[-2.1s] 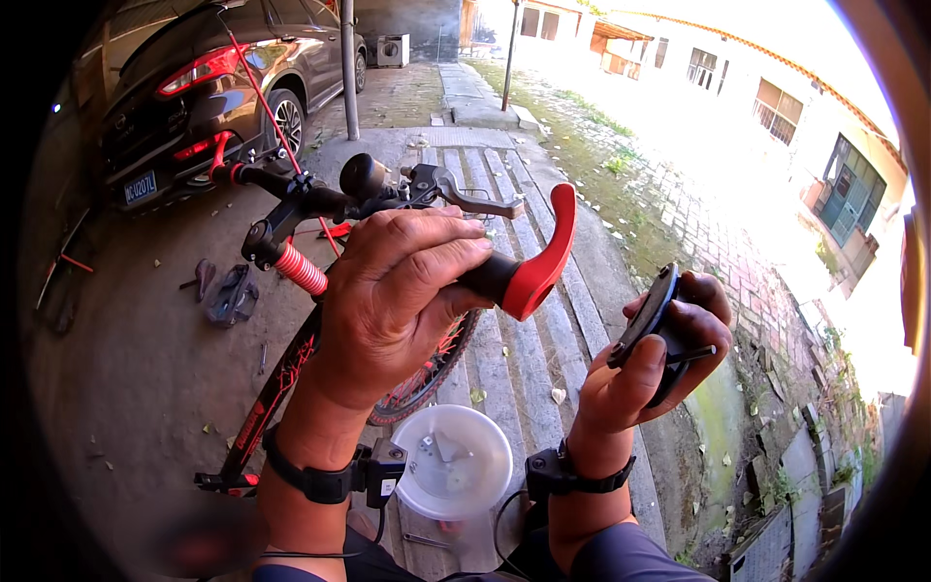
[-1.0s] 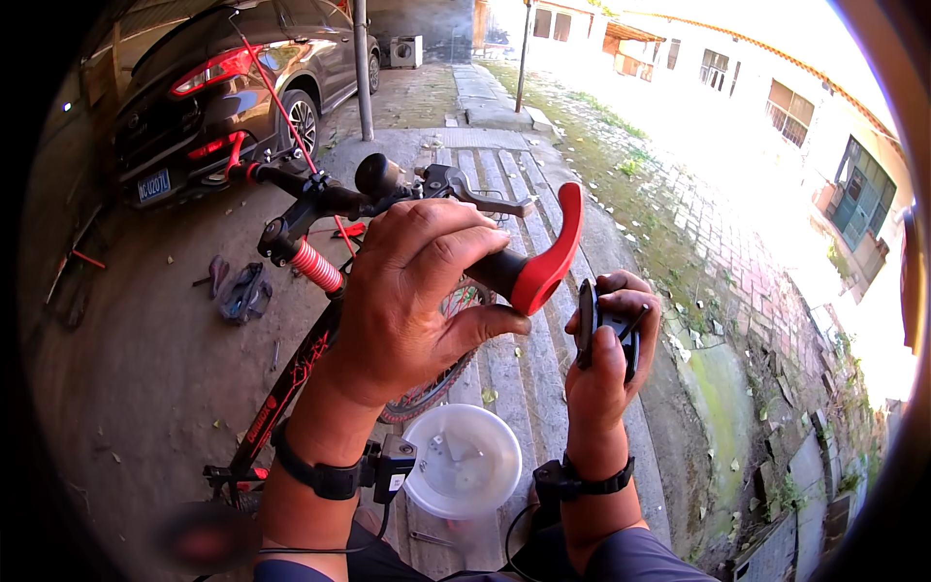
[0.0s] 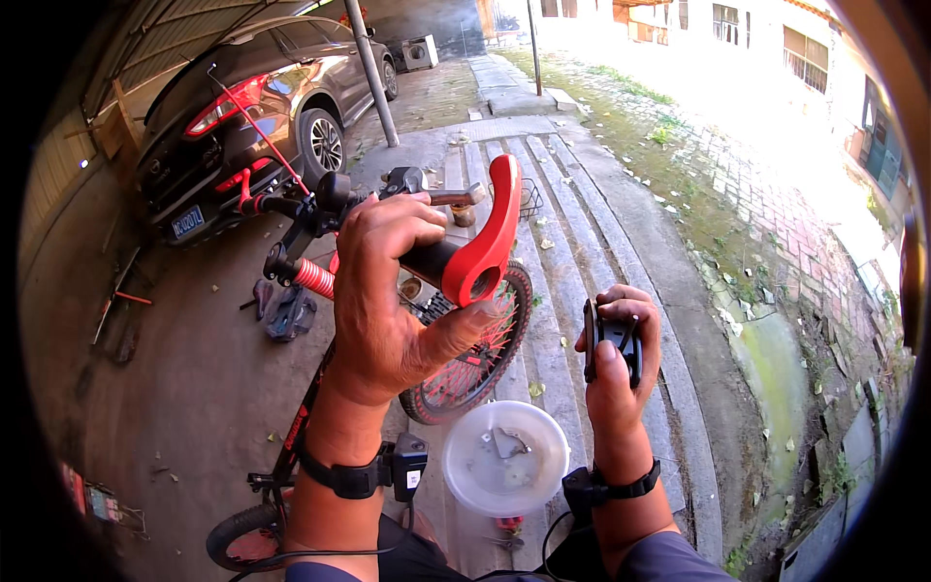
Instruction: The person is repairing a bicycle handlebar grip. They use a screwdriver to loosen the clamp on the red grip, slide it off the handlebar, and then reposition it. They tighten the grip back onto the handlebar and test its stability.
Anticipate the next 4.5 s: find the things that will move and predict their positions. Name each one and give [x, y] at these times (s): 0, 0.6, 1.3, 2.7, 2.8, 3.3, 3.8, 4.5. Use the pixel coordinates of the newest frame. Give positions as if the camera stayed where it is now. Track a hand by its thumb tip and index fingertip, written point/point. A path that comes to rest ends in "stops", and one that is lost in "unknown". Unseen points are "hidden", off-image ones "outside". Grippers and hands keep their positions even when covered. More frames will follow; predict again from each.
red handlebar end horn: [493, 240] [479, 240] [458, 240] [473, 237] [473, 236] [482, 236] [487, 236] [499, 241]
black folding hex key multi-tool: [612, 345] [584, 359] [587, 362] [583, 360] [582, 359] [552, 385] [549, 395] [539, 400]
black and red child's bicycle: [342, 327] [378, 309] [424, 324] [413, 316] [412, 316] [380, 325] [366, 326] [334, 334]
left hand: [503, 312]/[435, 234] [493, 319]/[433, 228] [484, 307]/[425, 224] [510, 318]/[458, 231] [511, 314]/[458, 232] [510, 328]/[455, 222] [507, 311]/[459, 223] [515, 311]/[471, 227]
right hand: [600, 347]/[604, 323] [573, 360]/[577, 343] [587, 346]/[581, 343] [585, 347]/[580, 342] [583, 348]/[575, 340] [567, 379]/[529, 358] [578, 388]/[524, 369] [581, 381]/[511, 372]

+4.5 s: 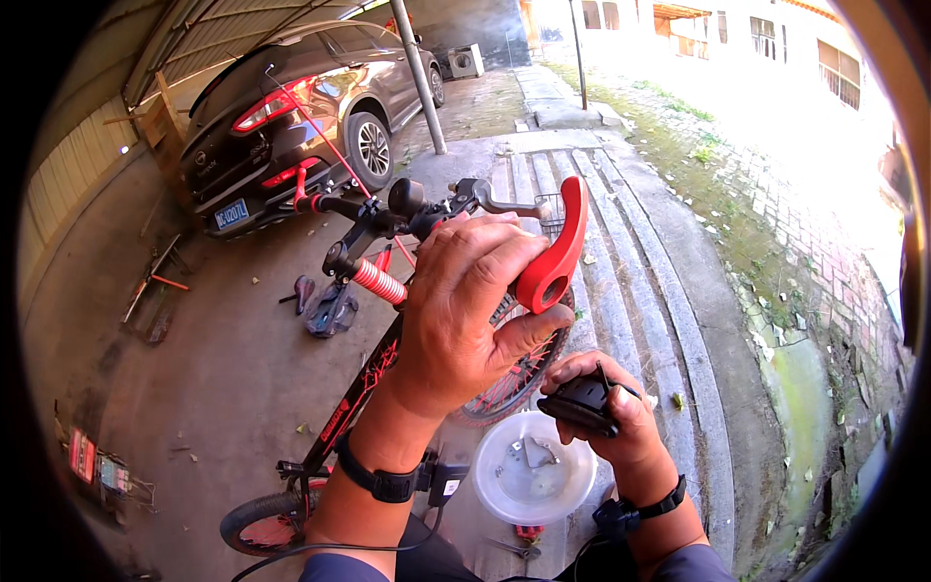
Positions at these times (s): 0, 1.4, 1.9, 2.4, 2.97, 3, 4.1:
red handlebar end horn: [561, 255] [556, 266] [520, 269] [490, 267] [497, 263] [497, 264] [521, 253]
black folding hex key multi-tool: [583, 406] [608, 379] [595, 389] [599, 388] [599, 393] [598, 394] [573, 426]
black and red child's bicycle: [402, 332] [422, 311] [526, 289] [541, 284] [544, 290] [543, 291] [510, 328]
left hand: [571, 320]/[537, 240] [570, 329]/[533, 251] [555, 342]/[494, 256] [547, 346]/[445, 246] [543, 349]/[450, 245] [543, 350]/[451, 245] [542, 331]/[483, 231]
right hand: [624, 389]/[558, 379] [650, 366]/[584, 350] [614, 362]/[586, 369] [616, 361]/[590, 369] [617, 368]/[590, 375] [616, 369]/[590, 377] [577, 406]/[561, 407]

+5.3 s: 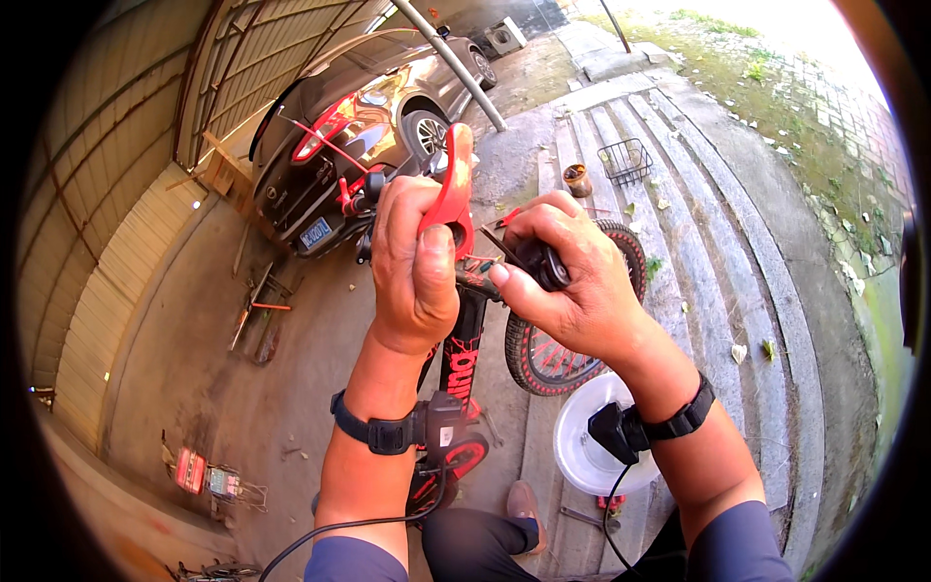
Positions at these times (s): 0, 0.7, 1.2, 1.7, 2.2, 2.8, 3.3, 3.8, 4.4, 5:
black folding hex key multi-tool: [541, 265] [532, 260] [536, 265] [539, 258] [540, 256] [542, 261] [536, 193] [522, 162] [516, 163] [526, 169]
black and red child's bicycle: [468, 308] [467, 308] [466, 317] [467, 320] [467, 326] [455, 309] [449, 301] stops
left hand: [435, 227]/[446, 197] [428, 245]/[447, 208] [439, 253]/[451, 210] [443, 255]/[448, 215] [445, 258]/[451, 214] [456, 255]/[455, 207] [474, 270]/[463, 204] [485, 300]/[462, 199] [486, 296]/[464, 197] [502, 286]/[467, 193]
right hand: [499, 275]/[518, 241] [499, 267]/[510, 230] [491, 268]/[514, 241] [493, 267]/[517, 251] [492, 270]/[514, 257] [500, 267]/[519, 246] [509, 177]/[481, 153] [466, 164]/[471, 160] [455, 178]/[485, 177] [469, 171]/[491, 183]

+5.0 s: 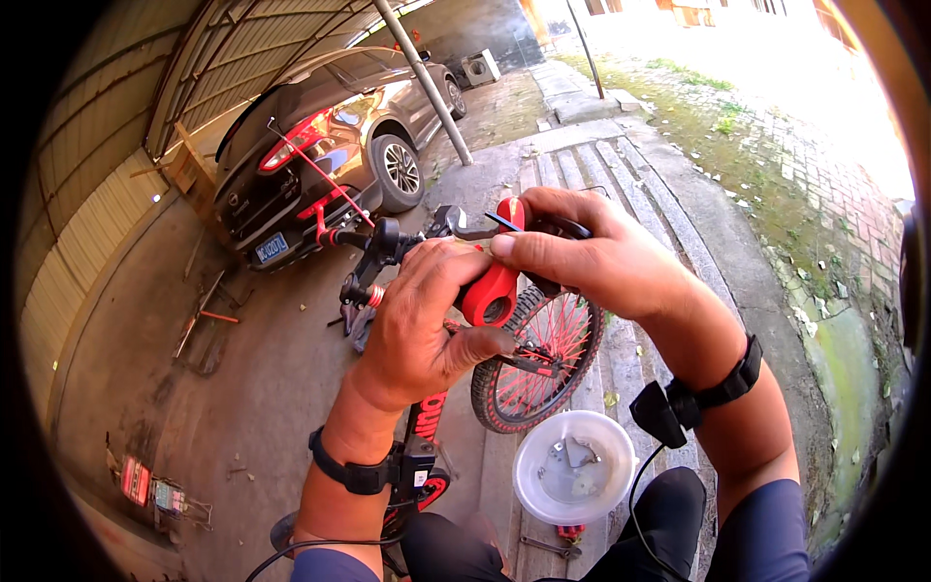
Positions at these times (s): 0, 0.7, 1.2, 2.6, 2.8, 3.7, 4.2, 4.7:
red handlebar end horn: [498, 278] [500, 278] [496, 274] [530, 285] stops
black folding hex key multi-tool: [554, 246] [551, 263] [581, 320] [473, 428] [467, 478] [484, 509] [500, 514] [601, 456]
black and red child's bicycle: [439, 352] [440, 352] [430, 353] [408, 328] stops
left hand: [527, 355]/[492, 260] [537, 331]/[494, 252] [538, 338]/[490, 249] [503, 440]/[487, 403] [480, 500]/[479, 456] [459, 472]/[513, 492] [514, 532]/[512, 499] [514, 475]/[499, 410]
right hand: [505, 243]/[514, 251] [500, 250]/[496, 251] [557, 292]/[541, 292] [479, 402]/[486, 386] [475, 440]/[480, 446] [578, 374]/[559, 247] [567, 400]/[588, 375] [656, 399]/[594, 415]

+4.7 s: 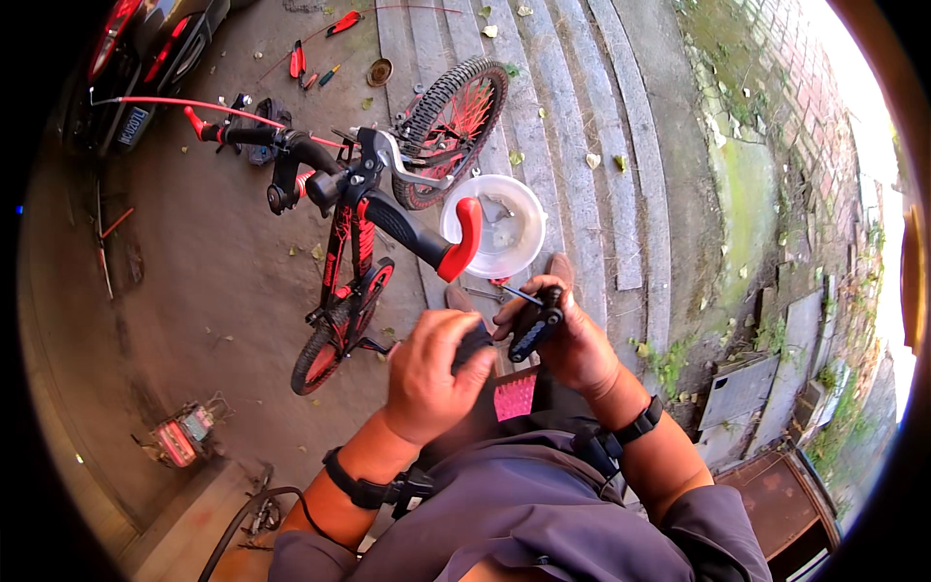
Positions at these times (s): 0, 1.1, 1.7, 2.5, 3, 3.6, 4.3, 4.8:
red handlebar end horn: [465, 242] [428, 252] [426, 254] [423, 259] [420, 261] [413, 263] [421, 258] [430, 259]
black folding hex key multi-tool: [535, 324] [495, 283] [487, 270] [465, 268] [474, 265] [478, 254] [483, 255] [489, 257]
black and red child's bicycle: [349, 211] [371, 189] [372, 184] [370, 186] [368, 189] stops
left hand: [491, 353]/[472, 316] [459, 286]/[431, 239] [458, 289]/[432, 241] [456, 290]/[429, 243] [458, 293]/[424, 246] [447, 291]/[420, 246] [454, 293]/[430, 243] [458, 289]/[435, 242]
right hand: [569, 295]/[526, 285] [519, 232]/[462, 233] [504, 229]/[448, 224] [463, 256]/[436, 227] [466, 256]/[443, 234] [461, 269]/[456, 230] [468, 253]/[456, 235] [474, 252]/[461, 240]

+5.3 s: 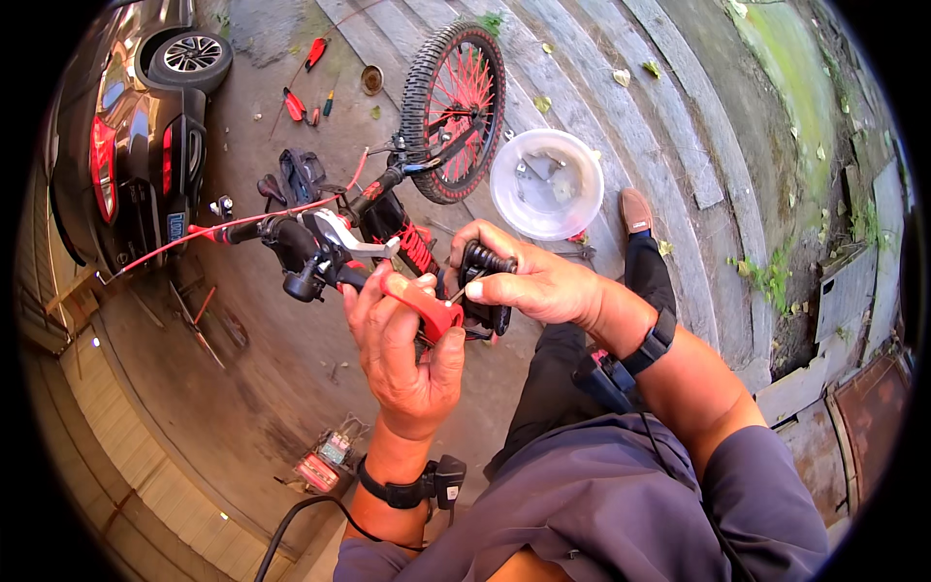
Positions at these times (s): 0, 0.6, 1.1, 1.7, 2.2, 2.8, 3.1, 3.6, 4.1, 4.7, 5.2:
red handlebar end horn: [425, 306] [466, 304] [492, 307] [474, 428] [396, 450] [396, 442] [397, 424] [401, 422] [354, 399] [379, 452] [386, 444]
black folding hex key multi-tool: [486, 285] [508, 276] [537, 282] [562, 413] [528, 430] [491, 471] [484, 476] [471, 474] [483, 462] [440, 510] [424, 493]
black and red child's bicycle: [381, 214] [381, 239] [378, 233] stops
left hand: [460, 328]/[425, 293] [489, 331]/[458, 294] [526, 351]/[487, 294] [482, 477]/[448, 363] [386, 454]/[379, 435] [378, 435]/[382, 427] [387, 436]/[396, 418] [406, 457]/[407, 417] [358, 431]/[362, 386] [360, 426]/[398, 416] [385, 446]/[417, 418]
right hand: [469, 294]/[454, 267] [497, 290]/[480, 256] [527, 299]/[503, 261] [525, 405]/[504, 375] [492, 422]/[488, 396] [467, 488]/[440, 427] [464, 494]/[435, 436] [475, 490]/[419, 450] [480, 480]/[431, 426] [462, 525]/[379, 477] [440, 517]/[366, 448]

